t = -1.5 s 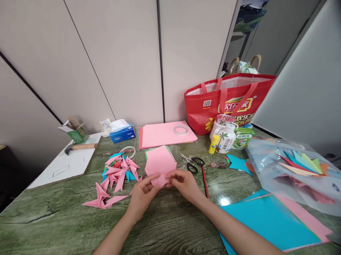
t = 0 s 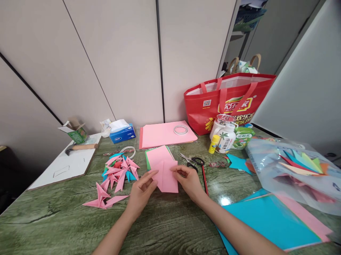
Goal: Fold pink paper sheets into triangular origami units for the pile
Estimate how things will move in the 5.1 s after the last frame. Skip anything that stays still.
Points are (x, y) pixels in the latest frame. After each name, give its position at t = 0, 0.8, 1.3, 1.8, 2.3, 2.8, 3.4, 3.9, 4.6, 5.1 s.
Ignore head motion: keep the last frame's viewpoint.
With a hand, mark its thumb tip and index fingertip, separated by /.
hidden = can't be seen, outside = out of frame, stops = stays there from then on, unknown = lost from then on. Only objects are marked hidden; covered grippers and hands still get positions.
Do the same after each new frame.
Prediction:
pink origami paper sheet: (166, 176) (160, 183) (160, 182) (160, 182) (160, 176) (162, 173) (162, 172) (167, 186) (166, 183) (165, 183)
left hand: (158, 181)/(159, 171) (154, 180)/(156, 174) (157, 182)/(156, 173) (158, 185)/(156, 175) (153, 178)/(156, 174) (157, 184)/(157, 174) (157, 180)/(155, 181) (163, 185)/(159, 176) (164, 186)/(161, 182) (161, 182)/(159, 185)
right hand: (173, 173)/(171, 171) (165, 198)/(159, 188) (162, 198)/(161, 188) (162, 196)/(162, 191) (162, 189)/(164, 188) (162, 186)/(164, 186) (164, 183)/(167, 184) (165, 184)/(165, 181) (166, 185)/(164, 179) (167, 185)/(163, 176)

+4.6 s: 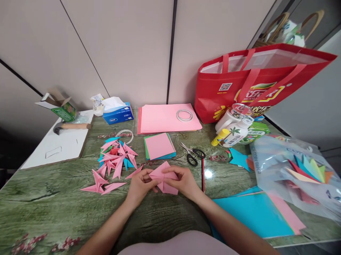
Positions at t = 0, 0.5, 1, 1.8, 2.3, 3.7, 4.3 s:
left hand: (162, 180)/(159, 175) (160, 177)/(157, 178) (161, 179)/(158, 179) (161, 179)/(160, 178) (158, 177)/(158, 178) (165, 182)/(162, 189) (161, 179)/(160, 168)

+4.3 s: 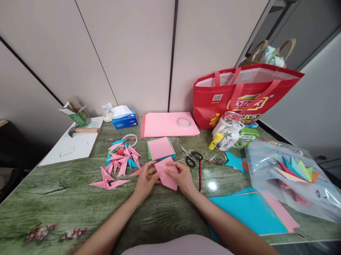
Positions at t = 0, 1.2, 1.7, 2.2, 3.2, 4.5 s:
pink origami paper sheet: (167, 173) (165, 176) (164, 174) (162, 170) (164, 167) (158, 173)
left hand: (162, 174)/(162, 166) (159, 174)/(162, 167) (159, 173)/(160, 163) (155, 170)/(156, 162) (158, 172)/(159, 173) (156, 169)/(157, 165)

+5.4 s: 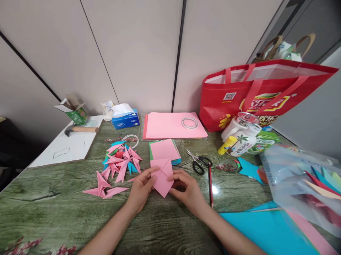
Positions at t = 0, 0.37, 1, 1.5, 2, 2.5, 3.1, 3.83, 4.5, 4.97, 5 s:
pink origami paper sheet: (162, 176) (163, 177) (162, 172) (163, 171) (163, 172) (163, 173) (165, 175) (163, 173) (168, 172) (170, 175) (170, 175)
left hand: (158, 177)/(160, 169) (159, 178)/(162, 171) (157, 177)/(161, 170) (162, 182)/(162, 172) (163, 183)/(162, 173) (163, 183)/(163, 171) (165, 186)/(166, 176) (163, 182)/(162, 171) (165, 184)/(165, 170) (168, 188)/(168, 175) (167, 188)/(168, 175)
right hand: (168, 188)/(167, 182) (167, 190)/(166, 183) (170, 183)/(170, 184) (170, 182)/(173, 180) (169, 182)/(169, 182) (169, 182)/(167, 177) (166, 187)/(173, 167) (168, 186)/(171, 170) (172, 183)/(171, 168) (169, 187)/(173, 165) (170, 186)/(172, 166)

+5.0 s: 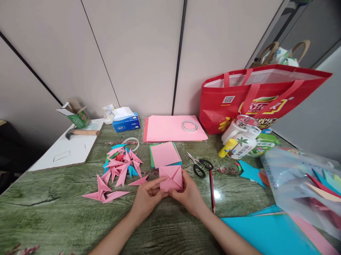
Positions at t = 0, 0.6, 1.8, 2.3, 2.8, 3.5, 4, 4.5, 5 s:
pink origami paper sheet: (171, 178) (162, 178) (160, 178) (167, 181) (170, 180) (165, 180) (172, 187) (167, 184) (167, 184)
left hand: (168, 191)/(169, 178) (166, 187)/(165, 172) (162, 185)/(162, 174) (167, 189)/(164, 169) (157, 176)/(168, 174) (160, 179)/(158, 163) (167, 187)/(173, 187) (162, 181)/(162, 168) (163, 186)/(166, 178)
right hand: (171, 190)/(173, 169) (170, 187)/(171, 181) (173, 182)/(174, 181) (172, 182)/(173, 173) (180, 185)/(169, 183) (174, 190)/(166, 187) (177, 180)/(177, 173) (173, 185)/(172, 182) (175, 185)/(169, 183)

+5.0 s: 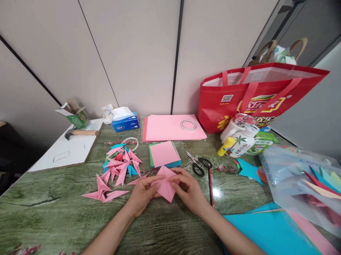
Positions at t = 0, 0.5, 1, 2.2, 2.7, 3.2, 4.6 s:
pink origami paper sheet: (166, 183) (163, 177) (165, 177) (170, 178) (170, 177) (171, 177) (169, 182)
left hand: (162, 185)/(166, 177) (160, 182)/(162, 172) (163, 186)/(165, 173) (163, 185)/(162, 181) (162, 184)/(162, 181) (165, 186)/(162, 172) (167, 190)/(164, 169)
right hand: (174, 184)/(168, 182) (169, 191)/(164, 189) (171, 184)/(171, 185) (171, 185)/(168, 179) (170, 184)/(168, 180) (170, 185)/(172, 182) (169, 189)/(170, 184)

